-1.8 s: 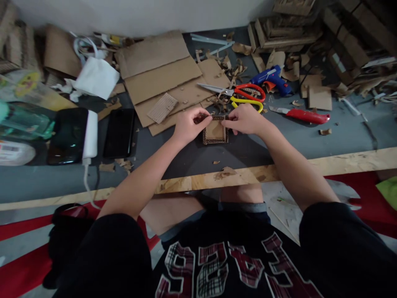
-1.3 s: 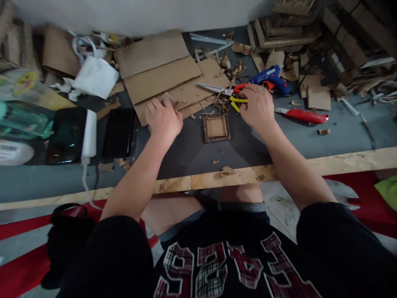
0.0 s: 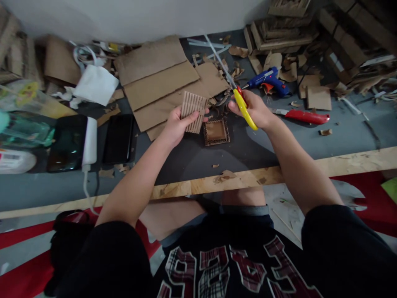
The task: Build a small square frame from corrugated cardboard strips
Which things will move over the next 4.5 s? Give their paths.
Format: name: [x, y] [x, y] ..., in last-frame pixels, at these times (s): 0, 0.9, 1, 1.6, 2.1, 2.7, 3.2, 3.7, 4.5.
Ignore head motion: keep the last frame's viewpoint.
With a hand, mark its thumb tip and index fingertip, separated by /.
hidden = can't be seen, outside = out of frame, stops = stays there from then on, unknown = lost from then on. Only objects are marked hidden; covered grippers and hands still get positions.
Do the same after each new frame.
scissors with red and yellow handles: [235, 89] [234, 107] [229, 109] [227, 114] [223, 114] [228, 117] [229, 118] [228, 118] [226, 118]
left hand: [201, 112]/[202, 109] [192, 104]/[193, 101] [193, 106]/[194, 105] [192, 109]/[196, 109] [192, 110]/[195, 108] [196, 113]/[202, 113] [197, 111]/[201, 113] [198, 110]/[203, 110] [195, 108]/[200, 113]
right hand: [225, 106]/[233, 104] [225, 115]/[238, 113] [224, 118]/[237, 117] [223, 125]/[235, 120] [218, 129]/[231, 117] [221, 129]/[236, 122] [222, 131]/[240, 126] stops

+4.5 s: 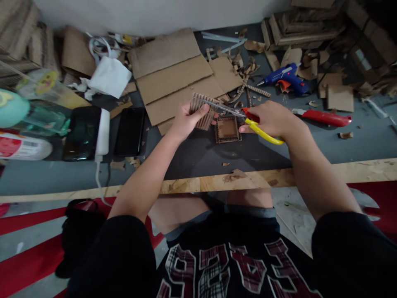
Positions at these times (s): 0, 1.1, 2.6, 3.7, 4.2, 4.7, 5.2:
small corrugated cardboard sheet: [203, 112] [204, 112] [211, 117] [202, 108] [201, 108] [201, 109] [206, 115]
left hand: [209, 103]/[212, 109] [204, 101]/[210, 110] [213, 106]/[214, 113] [203, 98]/[208, 102] [204, 99]/[207, 104] [206, 101]/[208, 106] [212, 109]/[214, 113]

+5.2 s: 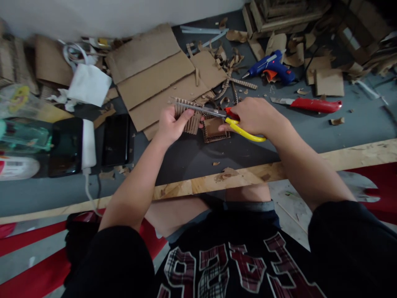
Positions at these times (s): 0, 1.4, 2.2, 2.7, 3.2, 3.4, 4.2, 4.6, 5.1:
scissors with red and yellow handles: [225, 117] [229, 86] [229, 86] [236, 82] [237, 76] [237, 77] [225, 95] [217, 105] [218, 115]
small corrugated cardboard sheet: [187, 116] [161, 114] stops
thin corrugated cardboard strip: hidden hidden [202, 105] [199, 106] [196, 100] [193, 88] [183, 97] [185, 99] [192, 103]
left hand: [194, 109]/[199, 112] [197, 111]/[206, 107] [191, 108]/[193, 107] [198, 109]/[192, 110] [192, 102]/[191, 102] [185, 96]/[189, 105] [175, 92]/[183, 101] [179, 93]/[184, 106] [185, 92]/[190, 109]
right hand: [220, 123]/[235, 122] [226, 96]/[240, 92] [223, 97]/[236, 90] [225, 94]/[235, 95] [226, 89]/[239, 94] [234, 83]/[234, 102] unknown

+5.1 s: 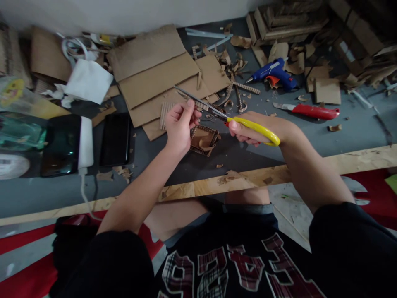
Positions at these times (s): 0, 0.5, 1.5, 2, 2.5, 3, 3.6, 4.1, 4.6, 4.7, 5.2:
scissors with red and yellow handles: [225, 118] [223, 114] [226, 114] [226, 113] [230, 115] [227, 117] [223, 115] [235, 107] [239, 102] stops
thin corrugated cardboard strip: [198, 105] [200, 101] [202, 105] [202, 105] [206, 109] [205, 109] [204, 108] [207, 110] [214, 112] [208, 109] [201, 108]
left hand: [192, 94]/[195, 111] [187, 92]/[189, 106] [194, 92]/[190, 103] [195, 96]/[192, 104] [198, 104]/[198, 108] [198, 104]/[197, 110] [197, 98]/[192, 109] [201, 102]/[199, 109] [209, 107]/[207, 111] [201, 102]/[199, 106] [196, 101]/[193, 105]
right hand: [227, 125]/[239, 138] [215, 128]/[238, 129] [218, 129]/[236, 128] [225, 124]/[242, 129] [228, 125]/[249, 133] [221, 128]/[247, 136] [217, 125]/[237, 134] [236, 117]/[250, 110] [223, 112]/[223, 116] [221, 115]/[220, 116] [216, 136]/[211, 130]

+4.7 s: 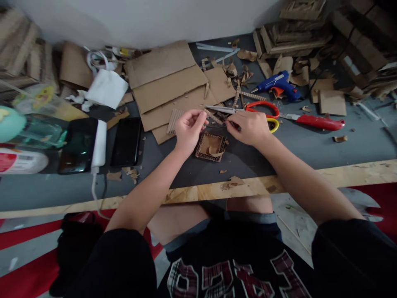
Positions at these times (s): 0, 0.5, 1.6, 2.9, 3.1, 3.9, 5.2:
small square cardboard frame: [211, 147] [213, 144] [222, 146] stops
thin corrugated cardboard strip: [214, 117] [207, 116] [218, 123] stops
left hand: [207, 110]/[205, 114] [203, 109]/[199, 112] [214, 125]/[217, 122] [221, 126]/[224, 118] [222, 127]/[223, 119] [216, 124]/[217, 118] [218, 127]/[221, 123]
right hand: [226, 122]/[225, 123] [220, 142]/[216, 136] [222, 130]/[219, 127] [228, 121]/[221, 124] [225, 121]/[218, 123] [222, 124]/[218, 123] [225, 128]/[224, 129]

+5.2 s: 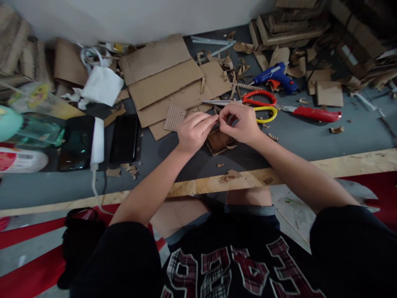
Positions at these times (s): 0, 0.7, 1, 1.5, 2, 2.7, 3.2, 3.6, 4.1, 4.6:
thin corrugated cardboard strip: [218, 116] [218, 120] [217, 122] [218, 118] [216, 124] [218, 124] [214, 114] [214, 109] [213, 112] [207, 111]
left hand: [215, 121]/[218, 118] [216, 123]/[217, 120] [214, 122]/[216, 123] [216, 123]/[217, 121] [216, 125]/[211, 128] [218, 120]/[208, 128] [206, 118]/[202, 122] [202, 109]/[206, 112] [206, 109]/[207, 110] [218, 121]/[216, 120]
right hand: [223, 122]/[222, 123] [223, 123]/[220, 123] [223, 122]/[221, 124] [223, 121]/[220, 123] [220, 124]/[219, 127] [218, 121]/[223, 123] [222, 115]/[217, 95] [220, 115]/[216, 111] [220, 114]/[218, 109] [220, 121]/[216, 119]

